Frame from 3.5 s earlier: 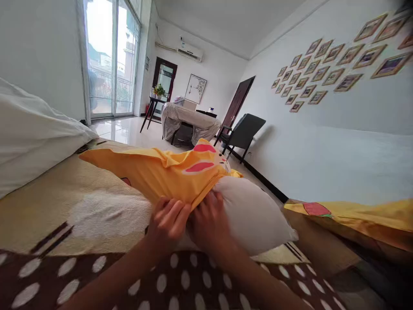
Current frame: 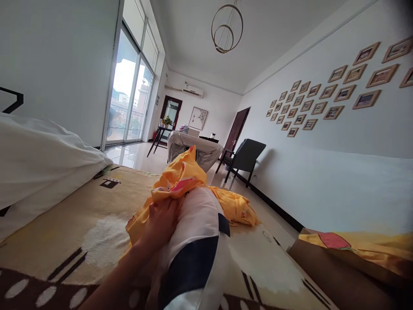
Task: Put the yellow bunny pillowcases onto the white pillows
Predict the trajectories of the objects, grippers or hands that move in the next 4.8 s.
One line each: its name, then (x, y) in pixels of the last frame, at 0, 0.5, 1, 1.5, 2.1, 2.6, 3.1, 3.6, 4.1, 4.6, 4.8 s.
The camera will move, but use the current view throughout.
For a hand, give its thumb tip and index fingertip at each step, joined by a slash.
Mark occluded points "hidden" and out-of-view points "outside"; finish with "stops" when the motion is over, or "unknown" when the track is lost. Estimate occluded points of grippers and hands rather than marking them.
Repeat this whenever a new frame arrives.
yellow bunny pillowcase: (173, 183) (168, 185) (169, 187) (172, 187) (179, 194) (174, 191) (167, 196) (167, 206) (187, 201) (205, 204) (209, 205)
white pillow with dark stripe: (196, 243) (196, 248) (188, 253) (191, 239) (199, 243) (195, 243) (190, 246) (198, 256) (212, 244) (220, 254) (224, 253)
left hand: (171, 212)/(179, 203) (169, 215)/(176, 202) (170, 216)/(176, 211) (176, 210)/(176, 218) (188, 222)/(182, 228) (178, 226)/(180, 228) (172, 225)/(177, 218) (181, 237)/(187, 243) (201, 247)/(199, 247) (207, 255)/(211, 242) (205, 248)/(210, 239)

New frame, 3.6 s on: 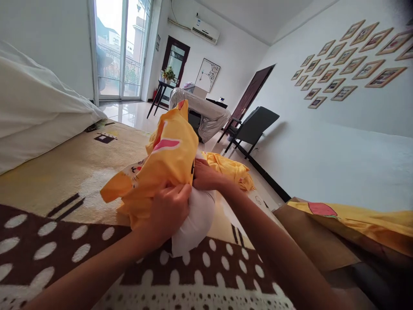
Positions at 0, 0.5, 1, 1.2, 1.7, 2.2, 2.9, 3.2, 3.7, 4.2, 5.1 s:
yellow bunny pillowcase: (165, 164) (187, 161) (206, 166) (211, 166) (207, 164) (203, 163) (196, 147) (196, 153) (194, 153) (201, 156) (196, 156)
white pillow with dark stripe: (195, 211) (209, 202) (216, 210) (221, 211) (213, 202) (212, 199) (202, 192) (201, 196) (201, 190) stops
left hand: (178, 194)/(184, 199) (198, 204)/(197, 204) (204, 211)/(208, 200) (202, 206)/(208, 197) (195, 194)/(192, 198) (189, 191)/(190, 193) (178, 168)/(176, 177) (179, 168)/(177, 175) (178, 169)/(176, 176) (184, 178)/(184, 183) (177, 177)/(175, 181)
right hand: (191, 179)/(180, 174) (217, 170)/(212, 168) (240, 197)/(236, 206) (238, 210)/(234, 212) (204, 212)/(198, 213) (202, 207)/(197, 211) (182, 208)/(172, 208) (157, 226)/(160, 203) (170, 205)/(173, 185) (179, 197)/(176, 187) (189, 219)/(183, 199)

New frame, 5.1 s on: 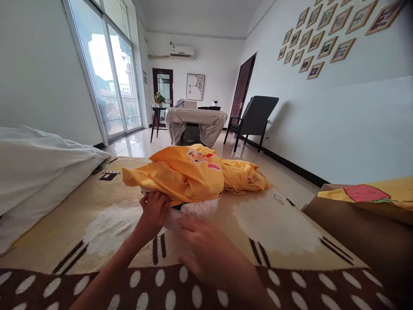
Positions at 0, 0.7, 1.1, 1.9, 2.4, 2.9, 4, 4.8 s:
yellow bunny pillowcase: (184, 174) (182, 171) (175, 170) (158, 169) (155, 164) (154, 169) (166, 161) (162, 169)
white pillow with dark stripe: (195, 208) (198, 200) (209, 206) (190, 212) (174, 211) (182, 207) (173, 202) (182, 206)
left hand: (167, 201)/(168, 205) (172, 205)/(174, 209) (169, 224)/(176, 227) (144, 227)/(151, 218) (127, 207)/(138, 206) (130, 212)/(141, 216) (137, 195)/(138, 194) (132, 197)/(135, 204)
right hand: (179, 251)/(172, 228) (184, 214)/(179, 205) (194, 218)/(185, 220) (176, 253)/(154, 228) (167, 254)/(155, 228) (161, 231)/(157, 208) (170, 216)/(173, 194) (152, 236)/(148, 216)

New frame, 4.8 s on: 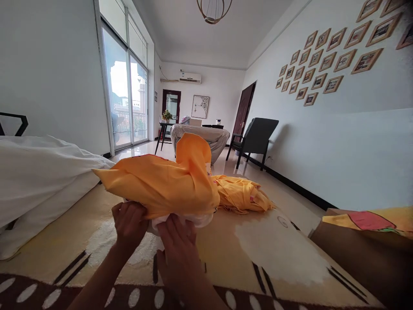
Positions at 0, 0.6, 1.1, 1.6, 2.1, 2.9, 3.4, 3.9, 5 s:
yellow bunny pillowcase: (171, 183) (173, 181) (141, 169) (44, 175) (66, 175) (115, 177) (131, 192) (145, 190) (145, 204)
white pillow with dark stripe: (187, 220) (189, 216) (179, 198) (122, 185) (123, 199) (101, 233) (124, 242) (140, 232) (149, 248)
left hand: (143, 207)/(145, 215) (165, 218)/(170, 220) (130, 219)/(143, 224) (52, 218)/(59, 219) (55, 210)/(58, 212) (142, 208)/(144, 184) (154, 204)/(151, 198) (128, 235)/(140, 220) (141, 227)/(145, 223)
right hand: (158, 248)/(155, 228) (168, 228)/(167, 218) (143, 197)/(141, 190) (74, 214)/(66, 206) (175, 167)/(175, 162) (140, 168)/(140, 169) (128, 217)/(126, 222) (179, 207)/(177, 209) (189, 206)/(186, 209)

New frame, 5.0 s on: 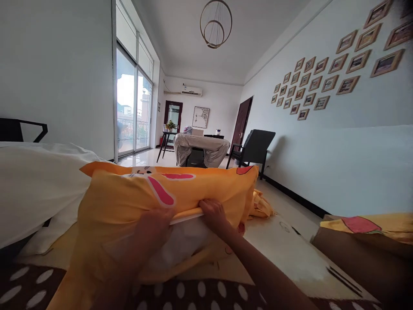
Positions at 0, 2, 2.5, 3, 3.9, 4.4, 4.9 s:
yellow bunny pillowcase: (168, 205) (160, 235) (184, 238) (229, 236) (230, 229) (236, 231) (222, 217)
white pillow with dark stripe: (174, 243) hidden hidden hidden (229, 287) (218, 274) (209, 262)
right hand: (205, 208)/(201, 211) (290, 190)/(287, 190) (323, 169)/(318, 170) (292, 170)/(289, 161) (212, 179)/(210, 185) (198, 193)/(195, 197) (194, 180)/(191, 182)

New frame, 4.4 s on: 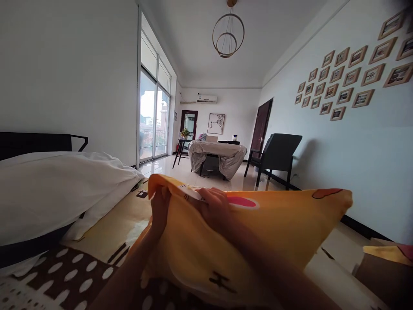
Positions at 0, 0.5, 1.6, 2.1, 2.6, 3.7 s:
yellow bunny pillowcase: (236, 237) (222, 222) (211, 221) (211, 221) (211, 227) (209, 233)
white pillow with dark stripe: (214, 276) (206, 264) hidden hidden hidden hidden
left hand: (171, 190)/(169, 193) (155, 193)/(157, 199) (152, 196)/(152, 203) (147, 197)/(148, 204) (144, 195)/(145, 204) (149, 198)/(151, 197)
right hand: (198, 196)/(196, 200) (194, 184)/(192, 186) (151, 227)/(155, 232) (154, 226)/(158, 232) (187, 192)/(189, 193) (195, 215)/(189, 216)

